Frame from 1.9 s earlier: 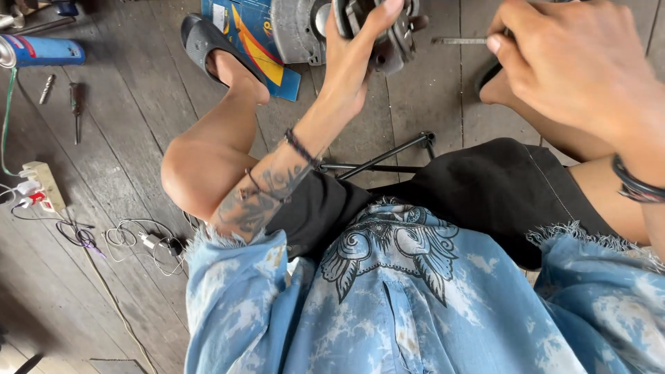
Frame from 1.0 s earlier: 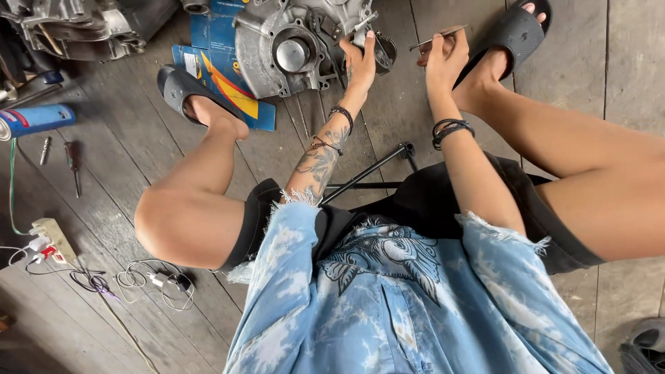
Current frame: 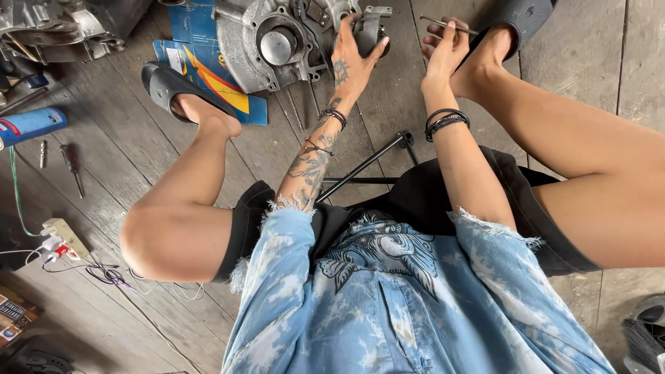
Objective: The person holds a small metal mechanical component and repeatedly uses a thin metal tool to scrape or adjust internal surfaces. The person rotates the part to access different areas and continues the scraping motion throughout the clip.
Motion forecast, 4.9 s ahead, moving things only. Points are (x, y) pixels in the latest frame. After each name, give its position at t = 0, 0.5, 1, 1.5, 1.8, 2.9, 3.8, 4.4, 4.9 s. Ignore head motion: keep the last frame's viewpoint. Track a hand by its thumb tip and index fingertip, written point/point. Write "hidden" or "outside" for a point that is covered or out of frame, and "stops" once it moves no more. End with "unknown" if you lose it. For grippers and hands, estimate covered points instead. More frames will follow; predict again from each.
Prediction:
small metal gear selector housing with round plate: (371, 33) (370, 45) (366, 44) (353, 46) (352, 46) (312, 59) (275, 103) (245, 120) (248, 193)
long thin metal nail: (449, 25) (433, 28) (425, 30) (409, 43) (398, 42) (350, 70) (342, 111) (329, 171) (327, 220)
left hand: (391, 41)/(360, 16) (395, 59)/(361, 31) (386, 52)/(357, 32) (361, 42)/(339, 29) (363, 44)/(339, 32) (318, 54)/(293, 53) (241, 91)/(278, 68) (205, 137)/(244, 49) (247, 235)/(268, 142)
right hand: (445, 20)/(436, 22) (433, 20)/(420, 30) (423, 26)/(410, 39) (408, 33)/(398, 45) (393, 37)/(383, 45) (353, 76)/(346, 62) (368, 19)/(400, 39) (342, 164)/(349, 182) (336, 227)/(350, 224)

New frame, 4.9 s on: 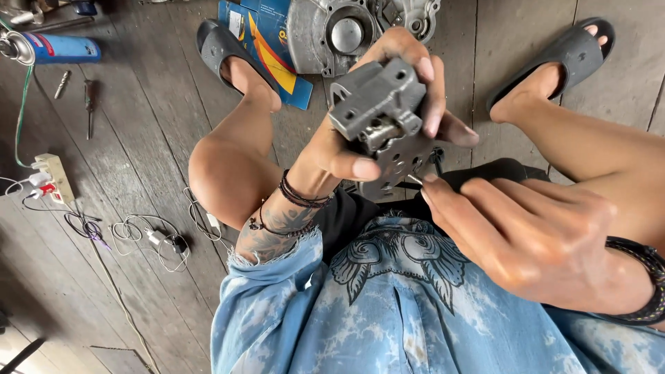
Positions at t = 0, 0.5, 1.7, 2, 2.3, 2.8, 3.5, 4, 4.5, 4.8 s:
small metal gear selector housing with round plate: (387, 125) (372, 102) (370, 107) (361, 108) (368, 96) (365, 105) (364, 123) (359, 97) (372, 115) (350, 90)
long thin metal nail: (421, 183) (468, 176) (458, 168) (451, 174) (402, 167) (416, 166) (402, 164) (391, 163) (445, 158) (423, 143)
left hand: (373, 166)/(424, 78) (370, 132)/(406, 51) (369, 135)/(388, 49) (362, 138)/(383, 54) (391, 129)/(393, 48) (376, 132)/(380, 60) (377, 161)/(387, 78) (377, 125)/(383, 68) (392, 147)/(395, 70) (344, 78)/(370, 60)
right hand: (432, 191)/(443, 192) (435, 170)/(439, 169) (416, 167)/(424, 176) (419, 168)/(433, 174) (436, 164)/(426, 179) (416, 162)/(430, 183) (400, 163)/(423, 185) (403, 158)/(411, 175) (399, 157)/(424, 175) (413, 140)/(423, 145)

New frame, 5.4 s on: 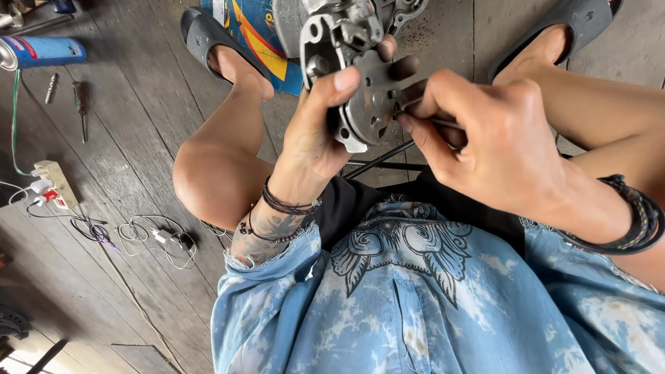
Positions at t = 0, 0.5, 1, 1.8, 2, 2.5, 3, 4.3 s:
small metal gear selector housing with round plate: (353, 78) (363, 73) (352, 60) (307, 49) (293, 49) (285, 73) (288, 56) (436, 60)
long thin metal nail: (436, 121) (410, 123) (444, 125) (420, 86) (387, 66) (395, 66) (404, 65) (507, 106)
left hand: (353, 75)/(380, 43) (350, 39)/(395, 46) (349, 62)/(374, 28) (336, 61)/outside (329, 50)/outside (343, 86)/(267, 17) (342, 67)/outside (469, 84)/(420, 35)
right hand: (412, 115)/(436, 122) (429, 113)/(462, 153) (407, 122)/(433, 127) (389, 81)/(413, 88) (390, 67)/(412, 76) (409, 58)/(416, 63) (411, 57)/(431, 75) (523, 107)/(516, 106)

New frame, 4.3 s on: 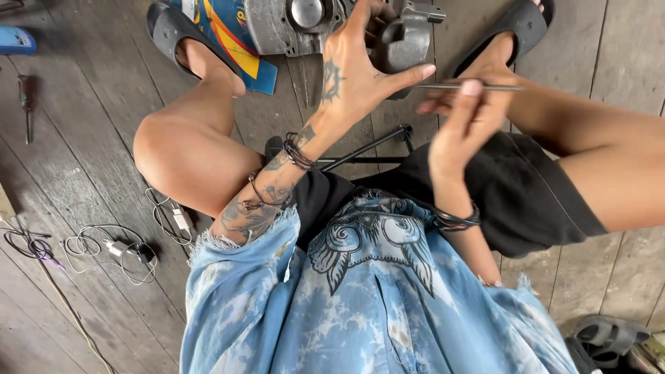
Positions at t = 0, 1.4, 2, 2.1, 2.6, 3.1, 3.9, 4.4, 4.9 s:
small metal gear selector housing with round plate: (405, 44) (368, 25) (367, 36) (365, 32) (385, 50) (389, 50) (390, 51) (389, 67) (364, 38)
long thin metal nail: (470, 86) (487, 23) (450, 48) (448, 37) (454, 57) (439, 54) (443, 79) (440, 88) (411, 89)
left hand: (435, 66)/(390, 20) outside/(359, 7) (348, 7)/(367, 20) (343, 8)/(357, 25) (348, 9)/(402, 35) (373, 35)/(386, 26) (365, 47)/(397, 24) (369, 69)/(389, 44) (318, 5)/outside
right hand: (484, 84)/(477, 87) (469, 27)/(464, 25) (452, 54)/(426, 52) (453, 48)/(436, 50) (400, 124)/(436, 49) (383, 126)/(430, 54) (385, 120)/(444, 67) (391, 116)/(446, 88) (455, 84)/(431, 74)

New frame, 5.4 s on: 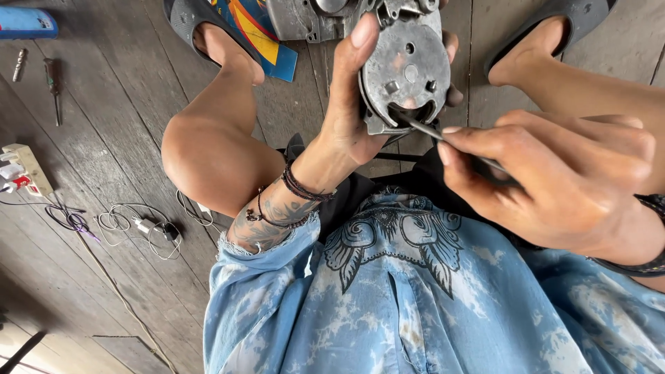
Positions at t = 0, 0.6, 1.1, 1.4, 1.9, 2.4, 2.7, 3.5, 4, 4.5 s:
small metal gear selector housing with round plate: (403, 60) (392, 58) (385, 51) (367, 53) (368, 49) (372, 52) (387, 51) (380, 56) (392, 59) (351, 63)
long thin metal nail: (457, 144) (447, 134) (415, 99) (439, 105) (445, 104) (436, 112) (435, 103) (451, 105) (471, 112) (461, 110)
left hand: (364, 22)/(441, 25) (351, 20)/(427, 37) (340, 13)/(410, 21) (317, 21)/(393, 27) (321, 16)/(382, 22) (329, 18)/(392, 18) (345, 16)/(398, 23) (345, 21)/(400, 24) (382, 39)/(377, 31) (360, 73)/(323, 14)
right hand: (444, 138)/(465, 136) (428, 118)/(463, 136) (434, 103)/(452, 115) (430, 91)/(446, 97) (435, 94)/(452, 94) (426, 112)/(443, 104) (434, 90)/(455, 103) (429, 86)/(444, 103) (435, 106)/(456, 111) (420, 104)/(447, 119)

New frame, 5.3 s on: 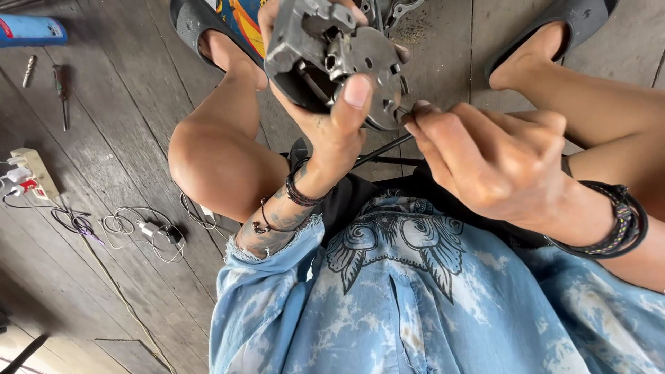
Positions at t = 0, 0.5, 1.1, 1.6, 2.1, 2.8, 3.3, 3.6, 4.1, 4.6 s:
small metal gear selector housing with round plate: (338, 60) (321, 70) (340, 78) (356, 60) (362, 61) (359, 52) (354, 61) (354, 45) (371, 40) (357, 57)
long thin metal nail: (407, 113) (419, 128) (452, 130) (418, 122) (462, 118) (424, 101) (405, 106) (397, 99) (421, 87) (424, 116)
left hand: (357, 81)/(297, 8) (324, 106)/(309, 19) (363, 117)/(330, 21) (368, 70)/(376, 21) (384, 61)/(385, 21) (353, 26)/(343, 18) (376, 69)/(328, 8) (362, 33)/(331, 13) (387, 34)/outside (375, 83)/(370, 6)
right hand: (415, 115)/(437, 133) (417, 120)/(446, 144) (414, 119)/(440, 140) (406, 129)/(433, 136) (425, 105)/(448, 128) (416, 90)/(441, 104) (405, 100)/(436, 121) (403, 95)/(433, 111) (432, 84)/(457, 105) (428, 107)/(458, 117)

